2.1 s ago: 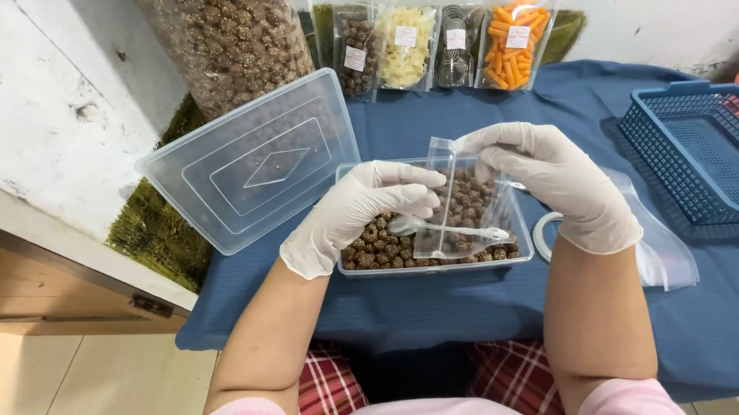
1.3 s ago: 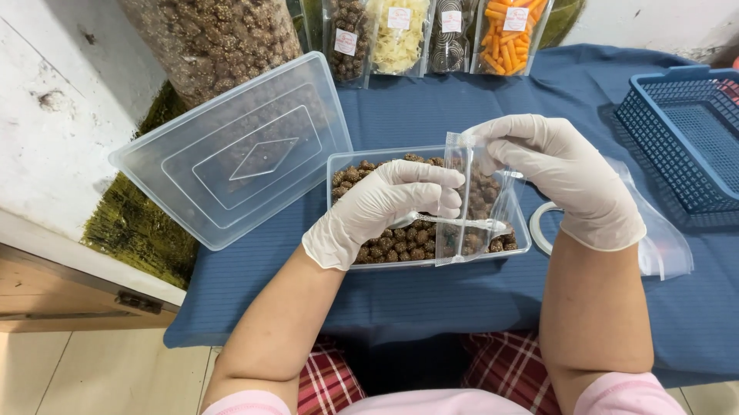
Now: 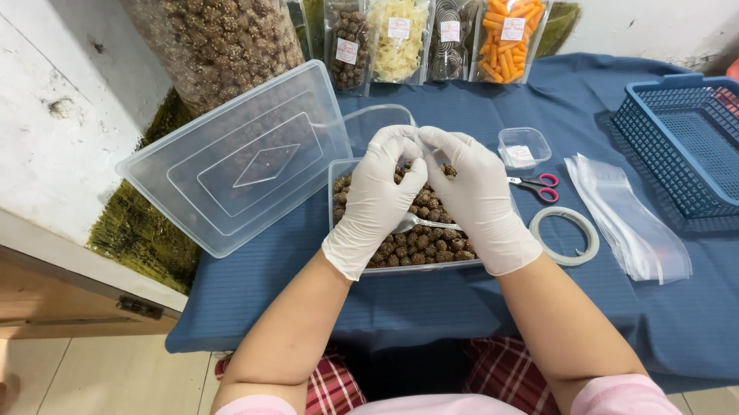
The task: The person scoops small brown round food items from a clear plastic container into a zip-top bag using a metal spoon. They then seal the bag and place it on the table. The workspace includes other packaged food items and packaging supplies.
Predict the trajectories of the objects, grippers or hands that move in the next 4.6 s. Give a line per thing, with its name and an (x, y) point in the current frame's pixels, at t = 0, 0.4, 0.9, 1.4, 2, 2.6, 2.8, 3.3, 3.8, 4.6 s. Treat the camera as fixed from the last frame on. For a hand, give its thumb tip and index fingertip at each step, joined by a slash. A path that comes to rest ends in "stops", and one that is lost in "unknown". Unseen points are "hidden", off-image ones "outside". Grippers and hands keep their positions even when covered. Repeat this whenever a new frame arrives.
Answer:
clear zip-top bag: (387, 121) (404, 115) (403, 117) (410, 99) (438, 100) (440, 113) (397, 151) (405, 167) (389, 164) (396, 173)
left hand: (420, 160)/(421, 161) (412, 156)/(414, 125) (409, 156)/(411, 143) (434, 135)/(431, 129) (458, 136)/(458, 84) (449, 151)/(412, 112) (432, 173)/(396, 108) (436, 171)/(389, 107) (382, 154)/(324, 86) (448, 182)/(380, 107)
right hand: (430, 150)/(420, 130) (423, 157)/(414, 148) (423, 163)/(421, 173) (441, 146)/(444, 119) (467, 140)/(474, 99) (488, 139)/(466, 122) (465, 172)/(431, 171) (444, 183)/(430, 173) (441, 182)/(458, 187) (430, 180)/(437, 156)

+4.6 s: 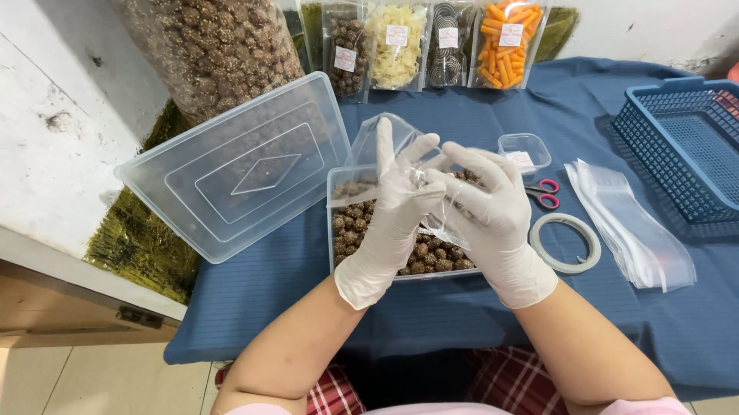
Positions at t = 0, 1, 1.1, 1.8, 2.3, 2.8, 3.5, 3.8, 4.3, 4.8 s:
clear zip-top bag: (393, 184) (379, 192) (378, 192) (385, 253) (391, 216) (348, 208) (351, 207) (351, 207) (354, 210) (356, 214)
metal spoon: (432, 232) (432, 232) (432, 232) (432, 232) (432, 232) (440, 232) (494, 176) (504, 201) (486, 209) (487, 182)
left hand: (444, 194)/(376, 118) (299, 116)/(307, 167) (313, 117)/(308, 166) (378, 302)/(389, 215) (394, 258)/(405, 178) (346, 249)/(345, 173) (352, 247)/(348, 173) (352, 247)/(346, 175) (360, 250)/(355, 179) (363, 253)/(358, 179)
right hand: (426, 191)/(433, 168) (421, 217)/(411, 170) (424, 221)/(404, 173) (421, 269)/(384, 237) (445, 210)/(429, 194) (467, 242)/(465, 230) (524, 162)/(534, 175) (518, 179)/(538, 191) (500, 208)/(499, 205) (510, 181)/(510, 177)

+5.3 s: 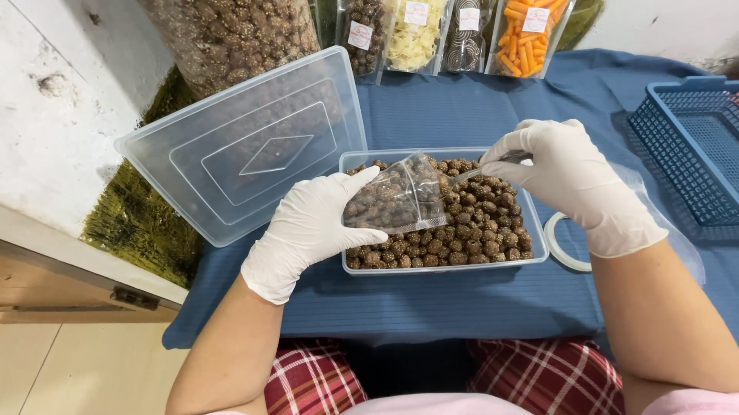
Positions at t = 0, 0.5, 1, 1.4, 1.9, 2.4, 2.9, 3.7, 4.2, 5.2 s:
clear zip-top bag: (372, 201) (375, 213) (371, 201) (370, 200) (371, 199) (373, 204) (375, 204) (365, 195) (364, 193) (351, 210)
metal spoon: (471, 174) (437, 175) (441, 169) (487, 149) (496, 184) (495, 179) (488, 168) (459, 149) (501, 194) hidden
left hand: (386, 239)/(378, 164) (387, 271)/(373, 169) (379, 224)/(376, 156) (370, 217)/(371, 159) (367, 220)/(372, 163) (372, 223)/(381, 167) (374, 222)/(384, 170) (364, 203)/(374, 164) (359, 205)/(375, 160) (349, 220)/(380, 176)
right hand: (487, 170)/(483, 174) (456, 171)/(455, 170) (459, 167)/(469, 172) (512, 141)/(514, 141) (506, 179)/(513, 183) (517, 177)/(517, 177) (504, 163)/(502, 168) (477, 134)/(488, 151) (521, 196)/(517, 195) (418, 188)/(422, 196)

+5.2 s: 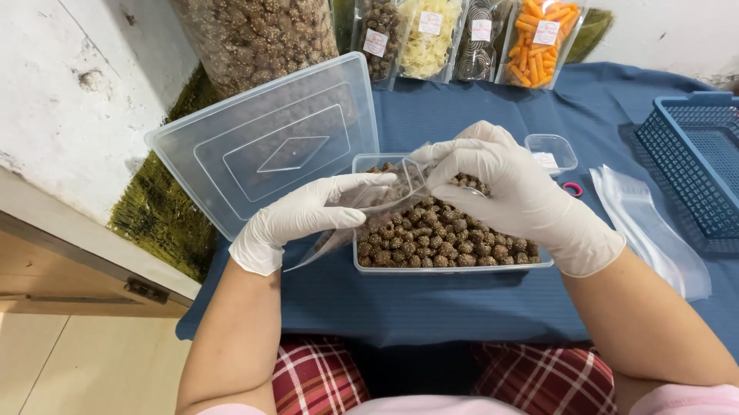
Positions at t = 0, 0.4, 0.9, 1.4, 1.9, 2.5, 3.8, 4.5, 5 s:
clear zip-top bag: (367, 207) (363, 207) (374, 224) (378, 236) (392, 233) (389, 252) (402, 184) (387, 182) (390, 188)
metal spoon: hidden hidden hidden hidden hidden hidden (508, 201) (521, 162) (501, 190)
left hand: (365, 216)/(395, 176) (351, 216)/(390, 171) (375, 222)/(401, 209) (347, 198)/(451, 198) (408, 238)/(434, 193) (402, 259)/(440, 231) (420, 210)/(428, 154) (397, 209)/(406, 150) (403, 220)/(411, 159)
right hand: (432, 187)/(437, 195) (436, 177)/(423, 187) (427, 175)/(424, 192) (439, 182)/(432, 184) (482, 215)/(425, 224) (438, 265)/(410, 241) (539, 190)/(529, 183) (588, 165)/(555, 166) (524, 184)/(506, 186)

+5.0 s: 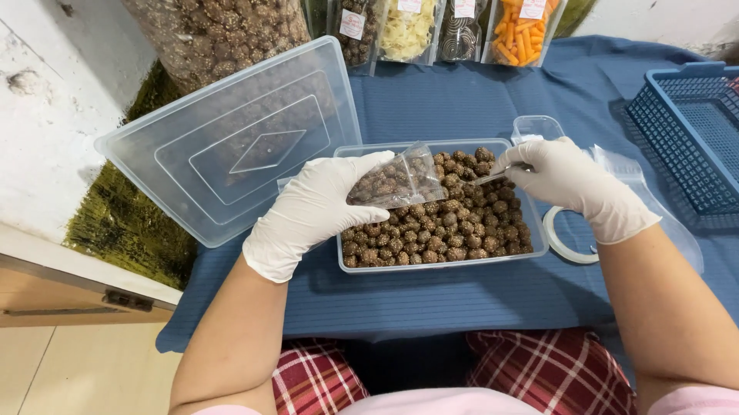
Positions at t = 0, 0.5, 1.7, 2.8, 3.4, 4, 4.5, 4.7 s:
clear zip-top bag: (372, 184) (377, 184) (372, 185) (371, 183) (359, 168) (369, 176) (380, 184) (379, 181)
metal spoon: (490, 178) (496, 145) (474, 179) (451, 136) (477, 152) (492, 159) (466, 143) (445, 142)
left hand: (386, 217)/(392, 152) (391, 221)/(393, 150) (395, 216)/(388, 147) (389, 216)/(389, 147) (382, 200)/(379, 125) (384, 212)/(380, 134) (396, 220)/(394, 141) (396, 217)/(394, 140)
right hand: (513, 171)/(495, 173) (533, 132)/(509, 141) (497, 171)/(482, 175) (511, 124)/(473, 125) (516, 165)/(500, 161) (527, 151)/(500, 159) (497, 132)/(476, 140) (492, 128)/(461, 129)

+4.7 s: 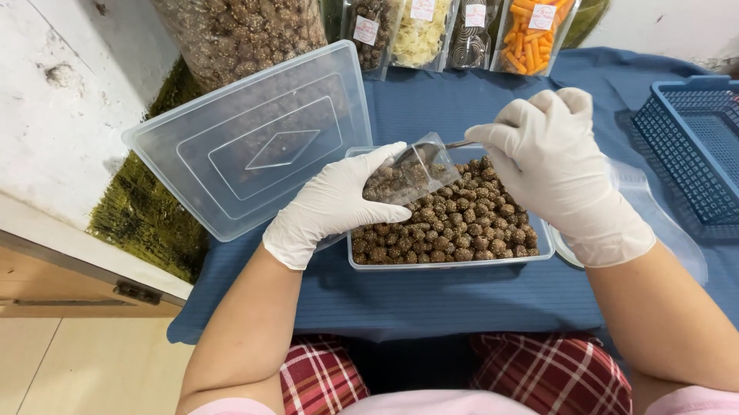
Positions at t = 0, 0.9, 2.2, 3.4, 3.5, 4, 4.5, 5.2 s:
clear zip-top bag: (390, 181) (371, 163) (353, 148) (342, 147) (360, 158) (388, 178) (379, 170) (381, 169)
metal spoon: (455, 145) (483, 175) (524, 83) (475, 175) (479, 170) (501, 127) (504, 114) (473, 172)
left hand: (405, 216)/(405, 142) (397, 199)/(385, 117) (348, 171)/(378, 98) (363, 185)/(367, 101) (379, 193)/(382, 115) (404, 211)/(402, 132) (396, 203)/(390, 124) (400, 204)/(391, 127)
right hand: (501, 132)/(471, 133) (500, 171)/(489, 170) (615, 104)/(561, 82) (492, 171)/(481, 172) (514, 160)/(492, 167) (542, 119)/(518, 124) (551, 106)/(530, 104) (497, 170)/(488, 169)

